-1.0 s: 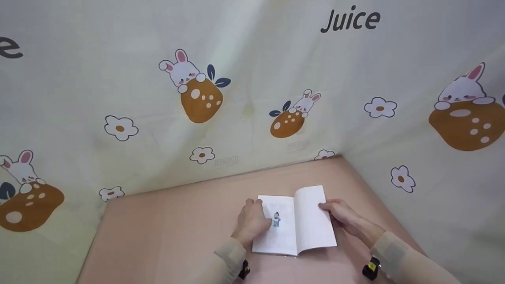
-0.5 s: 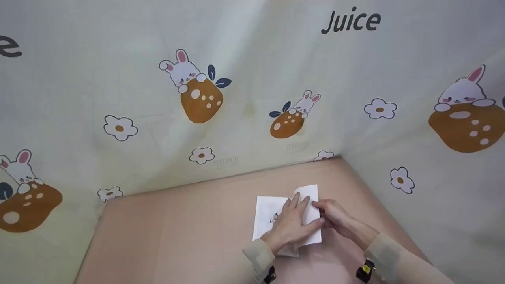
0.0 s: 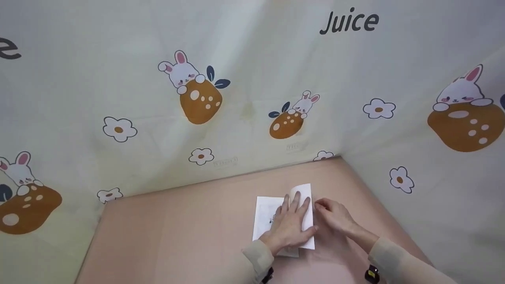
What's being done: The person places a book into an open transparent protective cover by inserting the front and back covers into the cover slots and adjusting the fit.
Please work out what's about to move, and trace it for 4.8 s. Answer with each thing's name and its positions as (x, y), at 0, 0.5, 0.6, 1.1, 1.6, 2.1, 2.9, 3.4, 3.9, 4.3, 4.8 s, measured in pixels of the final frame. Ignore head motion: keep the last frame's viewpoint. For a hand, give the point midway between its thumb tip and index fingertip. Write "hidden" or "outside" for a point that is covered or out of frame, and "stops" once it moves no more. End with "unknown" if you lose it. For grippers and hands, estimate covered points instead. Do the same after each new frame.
transparent plastic book cover: (312, 227) (318, 230) (318, 230) (318, 230) (318, 230) (318, 230) (318, 230) (318, 230) (318, 230) (327, 234) (329, 234)
left hand: (310, 214) (307, 217) (307, 218) (306, 223) (310, 228) (307, 233) (307, 223) stops
right hand: (312, 207) (316, 218) (316, 218) (315, 219) (316, 219) (316, 220) (316, 219) (318, 220) (317, 219) (321, 215) (332, 212)

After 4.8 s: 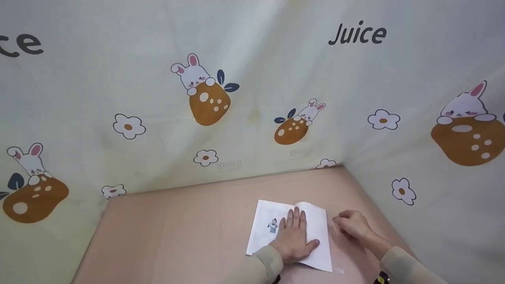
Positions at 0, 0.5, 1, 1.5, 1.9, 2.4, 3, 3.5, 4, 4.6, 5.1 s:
thin white paperback book: (290, 234) (292, 234) (292, 235) (292, 231) (289, 226) (282, 227) (275, 228) (274, 231) (274, 231) (273, 231) (270, 223)
transparent plastic book cover: (330, 240) (332, 239) (332, 240) (329, 233) (318, 222) (298, 223) (279, 229) (276, 232) (277, 232) (276, 232) (272, 224)
left hand: (307, 227) (312, 229) (312, 229) (304, 219) (306, 210) (299, 216) (265, 212) (257, 224) (269, 225) (286, 233) (283, 227)
right hand: (333, 220) (336, 222) (336, 225) (331, 216) (318, 202) (305, 196) (308, 212) (309, 216) (309, 218) (308, 219) (303, 218)

